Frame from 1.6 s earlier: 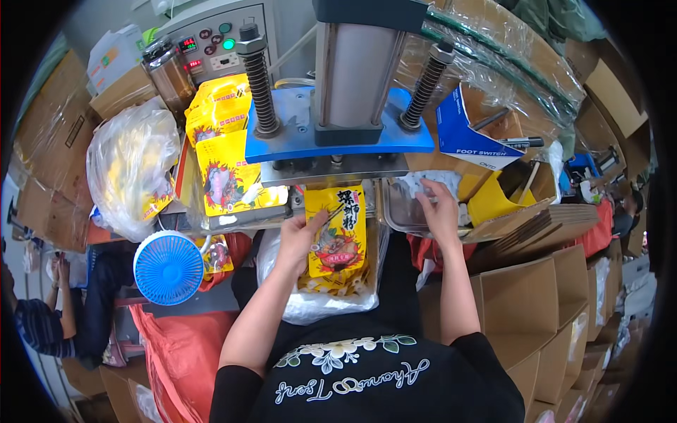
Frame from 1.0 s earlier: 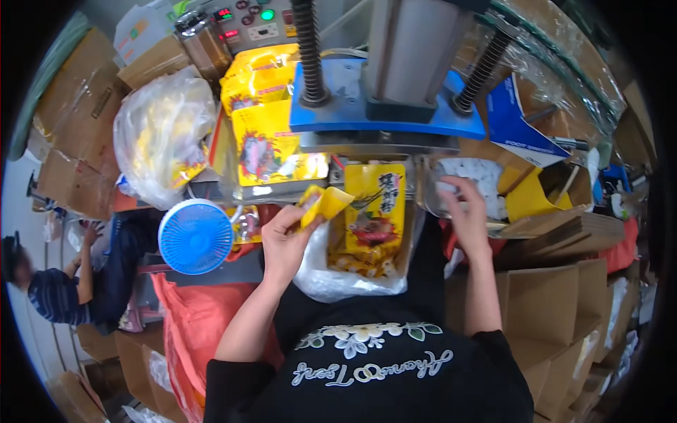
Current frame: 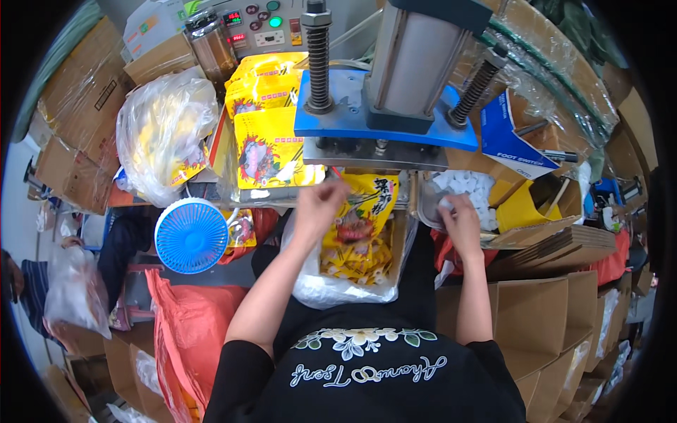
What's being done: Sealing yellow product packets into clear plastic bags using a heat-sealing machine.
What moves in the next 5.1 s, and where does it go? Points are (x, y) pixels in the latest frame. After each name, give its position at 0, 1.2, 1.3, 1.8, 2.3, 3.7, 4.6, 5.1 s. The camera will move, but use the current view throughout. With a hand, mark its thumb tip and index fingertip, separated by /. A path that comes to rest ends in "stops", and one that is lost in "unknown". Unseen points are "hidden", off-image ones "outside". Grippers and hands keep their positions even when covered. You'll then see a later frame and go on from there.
yellow printed pouch: (275, 150) (370, 220) (373, 212) (371, 218) hidden hidden hidden hidden
yellow printed pouch: hidden (279, 148) (279, 148) (282, 163) (351, 235) hidden hidden hidden
yellow printed pouch: hidden hidden hidden hidden (275, 149) (374, 237) (376, 216) hidden
yellow printed pouch: hidden hidden hidden hidden hidden (281, 148) (293, 185) (361, 251)
white plastic spout: (445, 204) (373, 169) hidden hidden hidden hidden hidden hidden
white plastic spout: hidden hidden hidden (434, 192) (405, 215) hidden hidden hidden
white plastic spout: hidden hidden hidden hidden hidden hidden (452, 192) (375, 231)
left hand: (345, 190)/(344, 189) (363, 208)/(366, 214) (365, 201)/(368, 207) (300, 215)/(294, 182) (342, 237)/(345, 234) (371, 237)/(371, 238) (285, 209)/(285, 203) (352, 257)/(350, 254)
right hand: (446, 209)/(448, 198) (423, 208)/(429, 190) (437, 211)/(440, 198) (436, 195)/(438, 181) (407, 218)/(409, 210) (393, 209)/(391, 197) (451, 193)/(450, 184) (377, 238)/(376, 227)

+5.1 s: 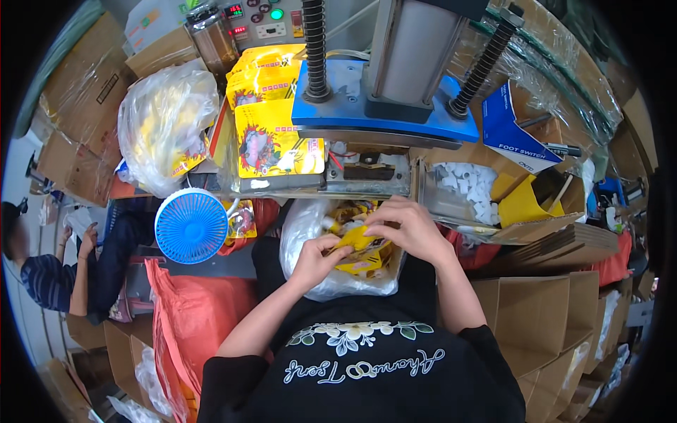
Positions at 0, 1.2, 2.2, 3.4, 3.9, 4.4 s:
yellow printed pouch: (358, 242) (369, 206) hidden hidden hidden hidden
yellow printed pouch: (276, 141) (320, 199) (351, 201) hidden hidden hidden
yellow printed pouch: hidden (274, 146) (274, 146) (372, 241) (369, 205) (372, 208)
yellow printed pouch: hidden hidden hidden (276, 141) (276, 141) (282, 154)
left hand: (349, 249)/(348, 246) (312, 215)/(310, 212) (326, 180)/(326, 182) (353, 252)/(348, 252) (360, 192)/(362, 195) (300, 205)/(293, 175)
right hand: (374, 229)/(373, 219) (422, 194)/(424, 183) (441, 201)/(449, 187) (386, 234)/(387, 230) (452, 200)/(458, 187) (440, 203)/(435, 192)

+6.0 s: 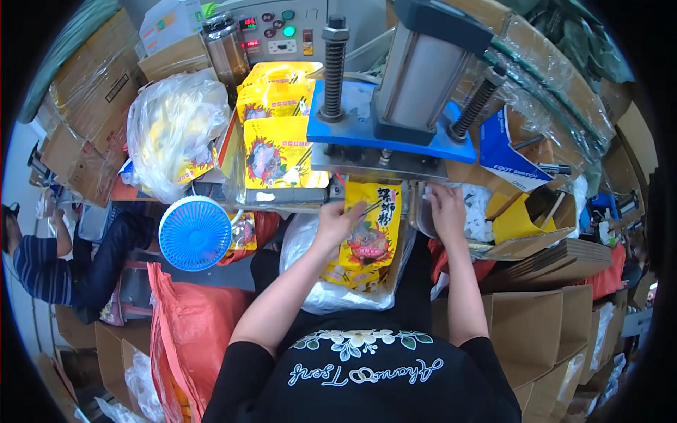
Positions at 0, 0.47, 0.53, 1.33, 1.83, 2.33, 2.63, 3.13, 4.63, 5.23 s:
yellow printed pouch: (284, 154) (301, 188) (315, 200) (372, 218) (371, 224) hidden hidden hidden hidden hidden
yellow printed pouch: hidden (284, 151) (284, 151) (284, 151) (293, 171) (365, 239) (369, 242) (358, 221) hidden hidden
yellow printed pouch: hidden hidden hidden hidden hidden (287, 159) (287, 159) (287, 159) (370, 231) (372, 221)
white plastic spout: hidden hidden hidden hidden (450, 216) (391, 227) (380, 205) hidden hidden hidden
left hand: (361, 202)/(361, 204) (289, 207)/(290, 204) (306, 216)/(305, 214) (363, 205)/(365, 208) (302, 217)/(293, 191) (345, 249)/(346, 243) (352, 236)/(354, 238) (336, 198)/(337, 198) (361, 221)/(361, 223) (306, 212)/(297, 183)
right hand: (433, 195)/(433, 185) (439, 206)/(442, 196) (429, 207)/(435, 197) (462, 219)/(472, 207) (451, 219)/(454, 211) (392, 232)/(399, 221) (389, 219)/(397, 201) (441, 226)/(446, 218) (424, 216)/(425, 202) (440, 219)/(439, 208)

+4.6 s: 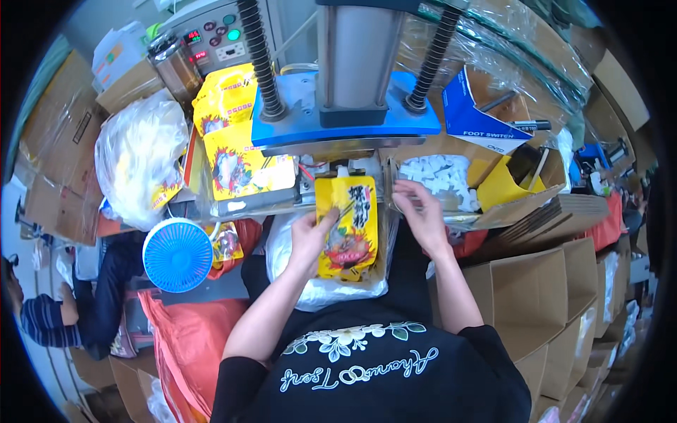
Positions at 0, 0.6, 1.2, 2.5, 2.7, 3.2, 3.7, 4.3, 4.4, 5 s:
yellow printed pouch: (246, 163) (250, 172) (337, 244) (348, 210) hidden hidden hidden hidden hidden hidden
yellow printed pouch: hidden hidden (246, 159) (286, 205) (337, 226) (355, 232) (345, 211) (350, 212) (350, 212) hidden
yellow printed pouch: hidden hidden hidden (271, 167) (271, 167) (271, 167) (271, 167) (279, 189) (298, 209) (344, 226)
white plastic spout: hidden (414, 194) (352, 223) hidden hidden hidden hidden hidden hidden hidden
white plastic spout: hidden hidden hidden (407, 179) (375, 198) hidden hidden hidden hidden hidden
white plastic spout: hidden hidden hidden hidden hidden hidden hidden (406, 189) (397, 191) (344, 183)
left hand: (336, 213)/(337, 215) (279, 214)/(264, 187) (327, 252)/(326, 250) (266, 213)/(267, 212) (307, 231)/(307, 230) (330, 233)/(329, 235) (316, 195)/(318, 195) (255, 210)/(251, 200) (277, 221)/(276, 215) (334, 226)/(333, 229)
right hand: (398, 198)/(398, 183) (418, 197)/(415, 186) (350, 230)/(356, 218) (404, 189)/(408, 174) (372, 206)/(373, 196) (365, 218)/(368, 196) (421, 196)/(422, 188) (402, 196)/(404, 186) (393, 200)/(397, 189) (384, 211)/(386, 189)

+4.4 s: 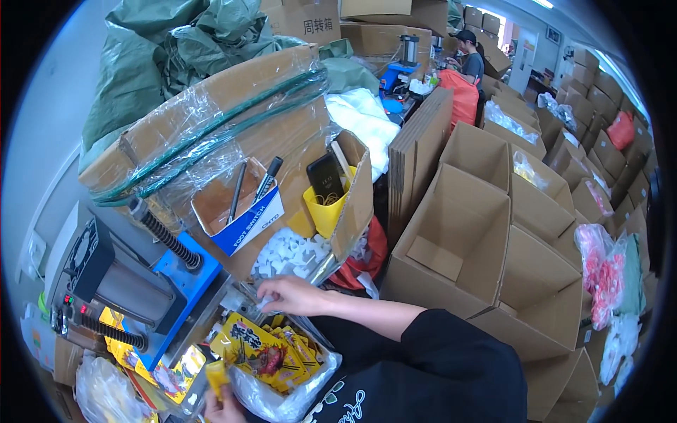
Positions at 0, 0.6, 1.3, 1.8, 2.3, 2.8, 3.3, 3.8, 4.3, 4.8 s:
yellow printed pouch: (217, 378) (260, 355) (249, 342) hidden hidden hidden hidden hidden hidden hidden
yellow printed pouch: (176, 373) (176, 373) (176, 373) (231, 380) (267, 360) (246, 356) (249, 347) hidden hidden hidden
yellow printed pouch: hidden hidden hidden (169, 381) (169, 381) (169, 381) (197, 370) (234, 377) (264, 375) (253, 344)
white plastic spout: (263, 302) (235, 326) hidden hidden hidden hidden hidden hidden hidden hidden
white plastic spout: hidden hidden hidden (261, 304) (245, 337) hidden hidden hidden hidden hidden
white plastic spout: hidden hidden hidden hidden hidden hidden hidden (269, 283) (264, 350) hidden
left hand: (224, 387)/(221, 384) (258, 358)/(262, 359) (216, 373)/(188, 368) (239, 388)/(238, 389) (265, 366)/(270, 367) (225, 355)/(227, 350) (208, 388)/(191, 383) (238, 389)/(237, 384) (275, 381)/(270, 373) (238, 342)/(245, 340)
right hand: (266, 311)/(262, 300) (267, 325)/(255, 309) (272, 271)/(266, 263) (265, 309)/(259, 298) (260, 342)/(249, 326) (285, 293)/(278, 282) (277, 306)/(270, 297) (276, 288)/(270, 278) (265, 352)/(265, 346) (276, 294)/(271, 285)

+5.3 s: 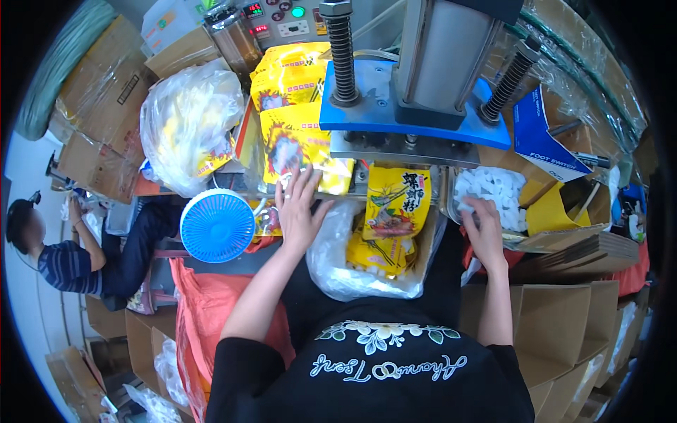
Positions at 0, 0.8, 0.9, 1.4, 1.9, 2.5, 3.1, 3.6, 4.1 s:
yellow printed pouch: (305, 153) (389, 227) (389, 219) (396, 207) (396, 207) hidden hidden hidden hidden
yellow printed pouch: hidden (299, 141) (299, 141) (299, 141) (355, 212) (394, 217) (392, 211) (392, 211) hidden
yellow printed pouch: hidden hidden hidden hidden (297, 141) (297, 141) (304, 154) (374, 215) (395, 223)
white plastic spout: (464, 207) (401, 192) (396, 169) hidden hidden hidden hidden hidden hidden
white plastic spout: hidden hidden hidden hidden (438, 203) (397, 164) (396, 171) (394, 177) hidden
white plastic spout: hidden hidden hidden hidden hidden hidden (470, 203) (454, 201) (403, 175)
left hand: (326, 199)/(316, 173) (376, 226)/(376, 227) (379, 207)/(382, 210) (344, 179)/(328, 151) (344, 226)/(344, 221) (386, 204)/(387, 207) (325, 204)/(311, 171) (360, 229)/(361, 224) (383, 217)/(384, 218)
right hand: (467, 212)/(468, 200) (418, 213)/(423, 190) (442, 201)/(447, 183) (458, 198)/(459, 184) (439, 208)/(446, 200) (458, 200)/(464, 188) (468, 204)/(468, 195) (450, 208)/(452, 192) (429, 194)/(433, 173)

